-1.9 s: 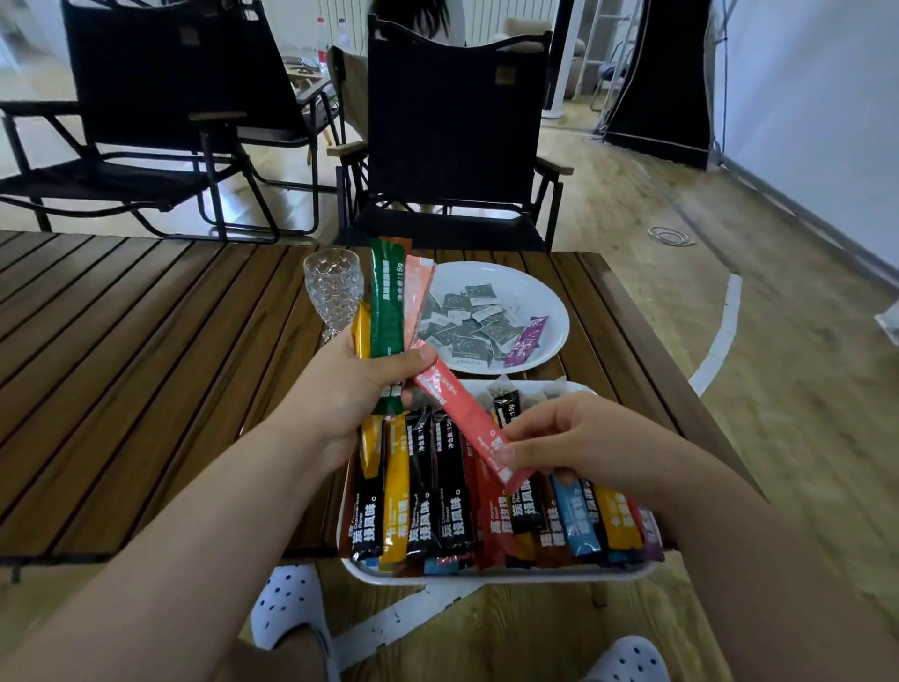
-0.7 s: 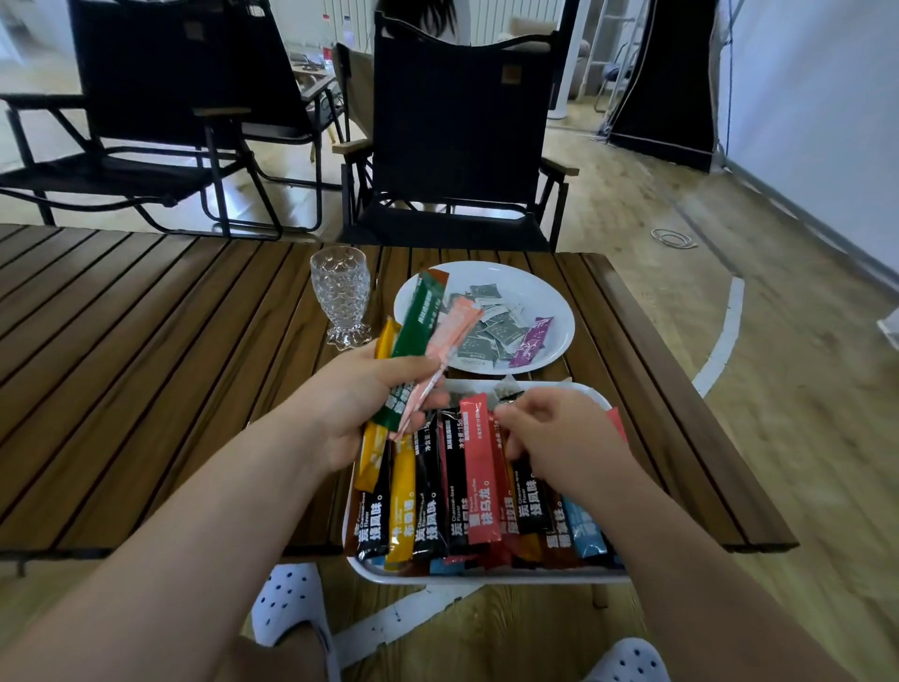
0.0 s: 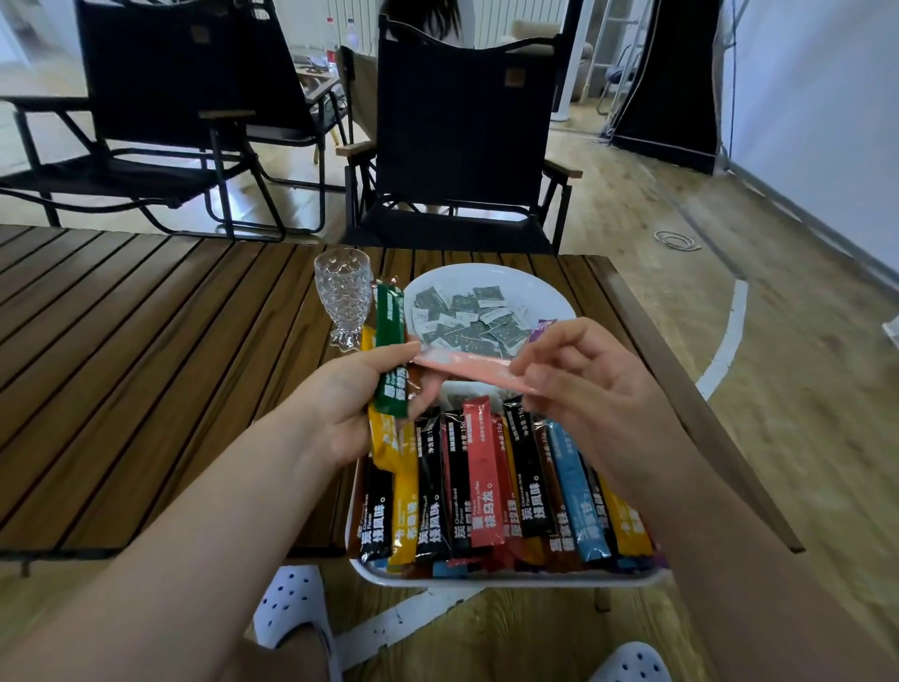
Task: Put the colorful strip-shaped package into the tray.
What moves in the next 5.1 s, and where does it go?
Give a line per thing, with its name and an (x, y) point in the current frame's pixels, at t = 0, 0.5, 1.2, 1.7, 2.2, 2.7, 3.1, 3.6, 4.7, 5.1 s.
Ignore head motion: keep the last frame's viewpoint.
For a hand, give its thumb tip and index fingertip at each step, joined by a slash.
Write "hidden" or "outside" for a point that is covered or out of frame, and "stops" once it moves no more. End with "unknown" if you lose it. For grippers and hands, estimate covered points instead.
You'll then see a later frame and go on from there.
pale pink stick packet: (475, 368) (480, 398) (550, 376) (516, 481) stops
green stick packet: (391, 350) (400, 343) (402, 354) (443, 392) (494, 388) (564, 411) (580, 504) stops
brown stick packet: (439, 270) (402, 256) (404, 277) (469, 327) (462, 355) (456, 370) (478, 388) (481, 431) (485, 465) (482, 376)
yellow stick packet: (379, 408) (379, 398) (379, 403) (393, 426) (393, 428) (395, 429) (402, 438) (401, 433) (439, 413) (366, 401)
left hand: (429, 354)/(434, 354) (442, 364)/(436, 346) (439, 340)/(431, 347) (468, 389)/(467, 392) (472, 391)/(473, 384) (454, 383)/(466, 389) (465, 403)/(471, 398) (476, 419)/(468, 427) (480, 453)/(469, 435) (429, 359)/(424, 364)
right hand: (528, 378)/(528, 359) (489, 409)/(487, 415) (569, 343)/(554, 355) (516, 360)/(513, 368) (546, 342)/(542, 355) (571, 377)/(570, 399) (533, 352)/(525, 385) (503, 372)/(501, 399) (501, 389)/(501, 389) (527, 375)/(530, 371)

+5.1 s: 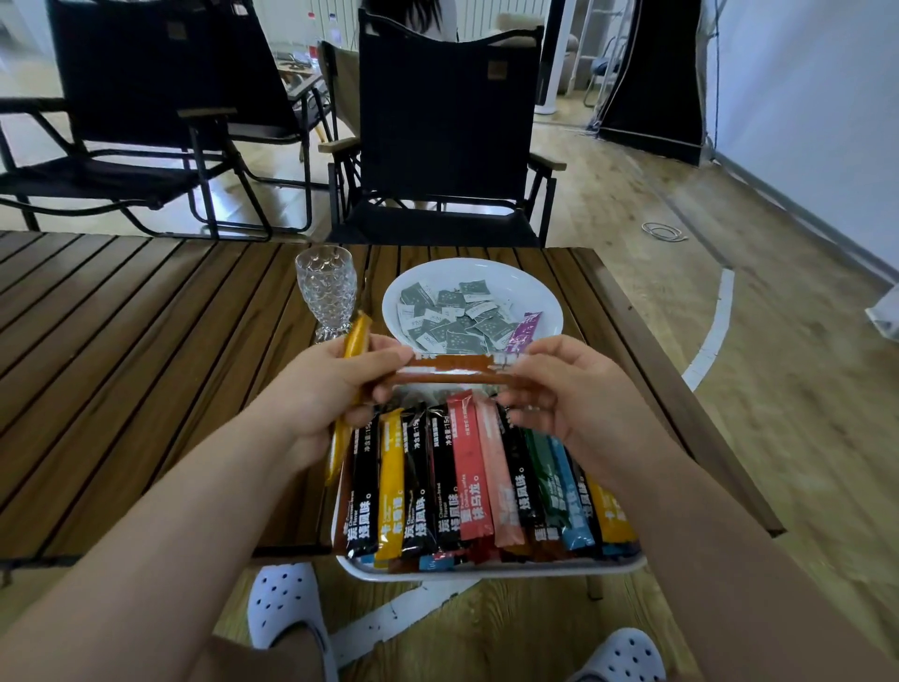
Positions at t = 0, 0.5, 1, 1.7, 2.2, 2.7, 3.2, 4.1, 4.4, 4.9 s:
brown stick packet: (457, 368) (451, 435) (445, 481) stops
yellow stick packet: (347, 398) (364, 405) (370, 431) (464, 381) (468, 410) (460, 374) (375, 480) (392, 506) stops
purple stick packet: (523, 333) (523, 333) (523, 333) (523, 333) (523, 333) (523, 333) (523, 333) (542, 328) (551, 324) (574, 372)
left hand: (410, 353)/(406, 359) (430, 379)/(419, 365) (418, 347)/(420, 381) (437, 404)/(463, 389) (422, 393)/(450, 407) (412, 373)/(409, 369) (396, 430)/(375, 427) (515, 328)/(497, 340) (505, 341)/(492, 344) (486, 336)/(484, 361)
right hand: (508, 367)/(511, 363) (446, 464)/(466, 468) (501, 393)/(502, 416) (501, 353)/(480, 395) (505, 353)/(500, 376) (498, 378)/(490, 383) (495, 387)/(489, 407) (577, 374)/(568, 387) (606, 374)/(602, 383) (543, 376)/(547, 380)

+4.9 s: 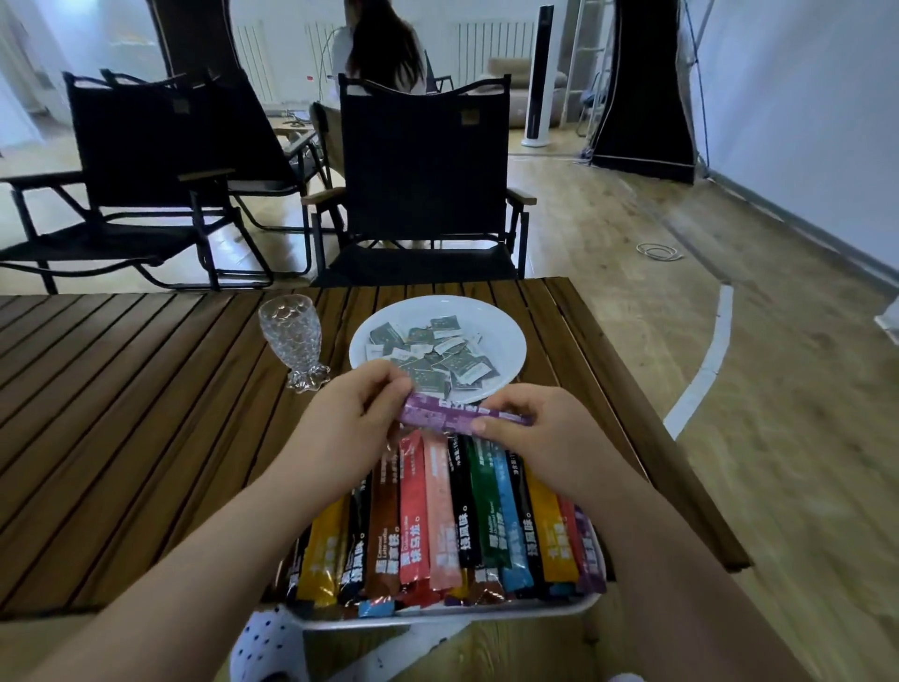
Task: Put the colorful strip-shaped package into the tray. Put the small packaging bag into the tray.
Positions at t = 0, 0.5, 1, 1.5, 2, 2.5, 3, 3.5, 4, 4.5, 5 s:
purple stick packet: (464, 416) (389, 443) (401, 472) (530, 508) (533, 524) stops
left hand: (411, 380)/(410, 404) (353, 434)/(366, 413) (375, 425)/(375, 408) (376, 423)/(389, 420) (447, 498)/(425, 427) (434, 492)/(411, 429) (438, 496)/(425, 433) (412, 425)/(397, 377) (442, 391)/(400, 362) (422, 368)/(391, 338) (372, 402)/(377, 388)
right hand: (473, 416)/(478, 419) (423, 448)/(422, 453) (403, 467)/(403, 471) (524, 503)/(541, 506) (483, 448)/(517, 414) (462, 473)/(491, 425) (453, 470)/(473, 423) (495, 396)/(536, 373) (512, 408)/(548, 384) (501, 407)/(533, 382) (444, 385)/(441, 388)

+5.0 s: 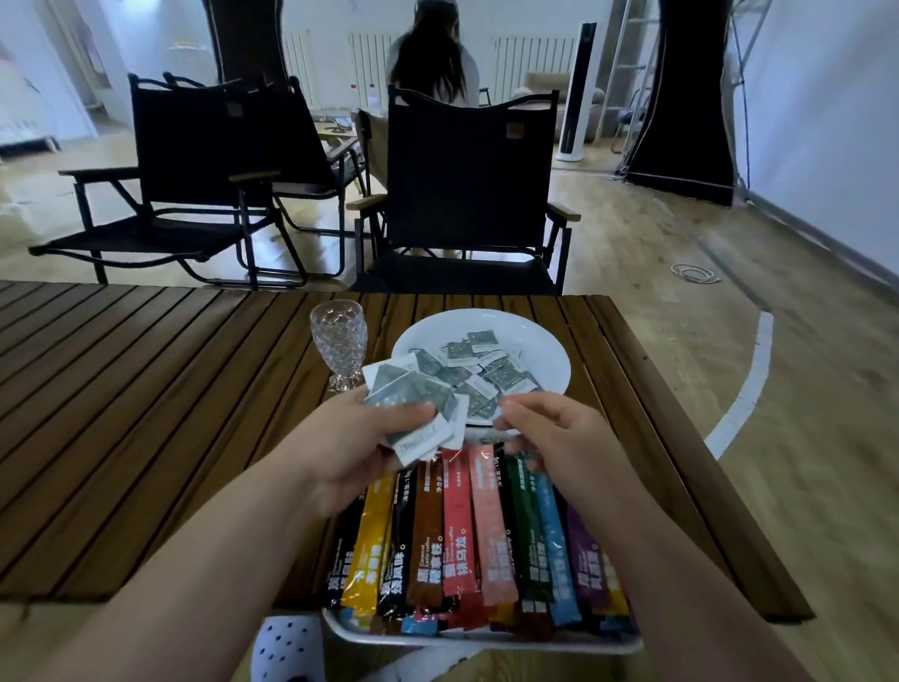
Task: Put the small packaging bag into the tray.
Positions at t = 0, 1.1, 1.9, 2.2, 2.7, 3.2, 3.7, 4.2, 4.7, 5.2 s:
gray-green and white sachet: (421, 422) (409, 470) (396, 484) stops
gray-green and white sachet: hidden (340, 417) (374, 440) (426, 414) (415, 519) (414, 511) stops
gray-green and white sachet: hidden hidden (343, 398) (359, 423) (364, 422) (406, 449) (407, 503) (410, 555) stops
gray-green and white sachet: hidden hidden hidden hidden hidden (379, 412) (394, 432) (379, 422) (437, 444) (480, 462)
left hand: (434, 417)/(433, 402) (362, 405)/(361, 400) (382, 418)/(388, 404) (377, 413)/(382, 405) (371, 413)/(377, 406) (406, 438)/(415, 417) (406, 452)/(408, 435) (369, 414)/(380, 414) (418, 450)/(420, 441) (404, 433)/(416, 424)
right hand: (503, 403)/(498, 406) (439, 462)/(436, 463) (418, 441)/(417, 453) (465, 422)/(459, 429) (447, 488)/(451, 491) (435, 444)/(438, 451) (442, 502)/(448, 519) (444, 549)/(455, 560) (461, 449)/(457, 458) (498, 440)/(490, 435)

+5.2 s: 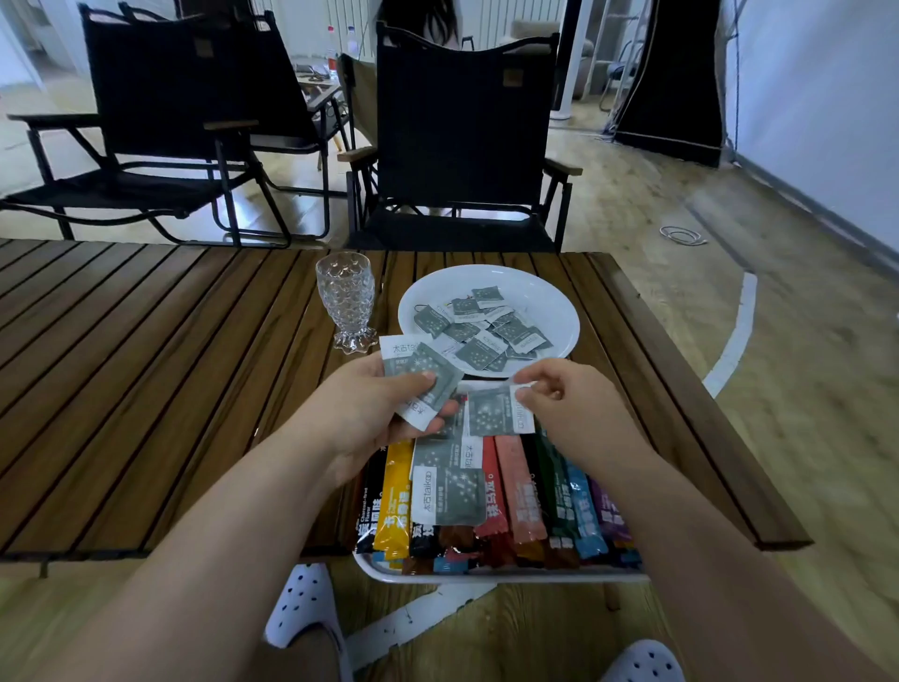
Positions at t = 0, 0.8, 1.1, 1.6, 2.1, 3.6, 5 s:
gray-green and white sachet: (427, 385) (502, 442) stops
gray-green and white sachet: (400, 353) (425, 377) (464, 403) (513, 477) (516, 488) stops
gray-green and white sachet: hidden hidden (422, 385) (428, 397) (490, 400) (563, 422) (563, 422)
bunch of gray-green sachets: (482, 329) (482, 329) (482, 329) (482, 329) (482, 329) (482, 329) (496, 341)
left hand: (433, 379)/(442, 371) (428, 365)/(446, 367) (465, 398)/(467, 400) (425, 398)/(445, 379) (497, 396)/(495, 378) (473, 379)/(455, 341) (538, 330)/(505, 319)
right hand: (522, 386)/(513, 382) (524, 431)/(533, 445) (506, 379)/(513, 409) (540, 474)/(547, 475) (514, 395)/(515, 405) (590, 372)/(590, 378) (575, 376)/(574, 388)

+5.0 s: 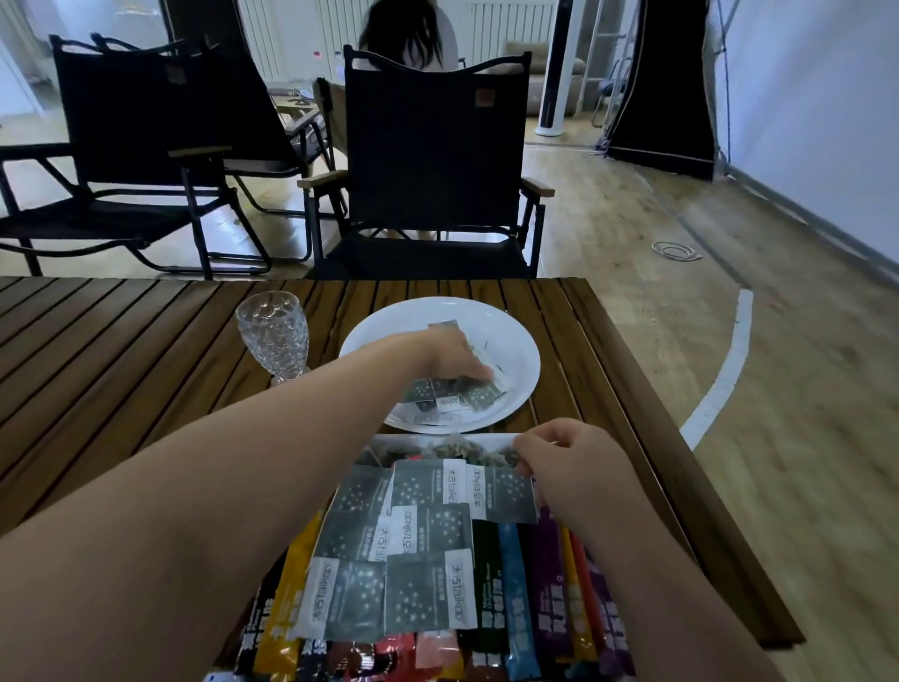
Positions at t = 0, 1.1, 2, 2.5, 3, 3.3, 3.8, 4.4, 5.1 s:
bunch of gray-green sachets: (452, 382) (464, 384) (473, 391) (470, 389) (445, 384) (412, 491) (363, 486) (368, 484) (395, 540)
gray-green and white sachet: hidden hidden hidden hidden (449, 349) (422, 432) (505, 402) (511, 525) (502, 543)
left hand: (493, 372)/(462, 358) (496, 347)/(488, 364) (501, 387)/(476, 373) (500, 391)/(477, 363) (462, 384)/(450, 372) (439, 486)/(441, 442) (380, 469)/(395, 419) (386, 467)/(399, 427) (423, 532)/(448, 478)
right hand: (519, 436)/(518, 451) (518, 439)/(519, 448) (521, 436)/(524, 445) (540, 436)/(538, 445) (533, 387)/(529, 397) (461, 432)/(460, 438) (546, 396)/(536, 399) (531, 480)/(539, 479) (542, 445)/(538, 458)

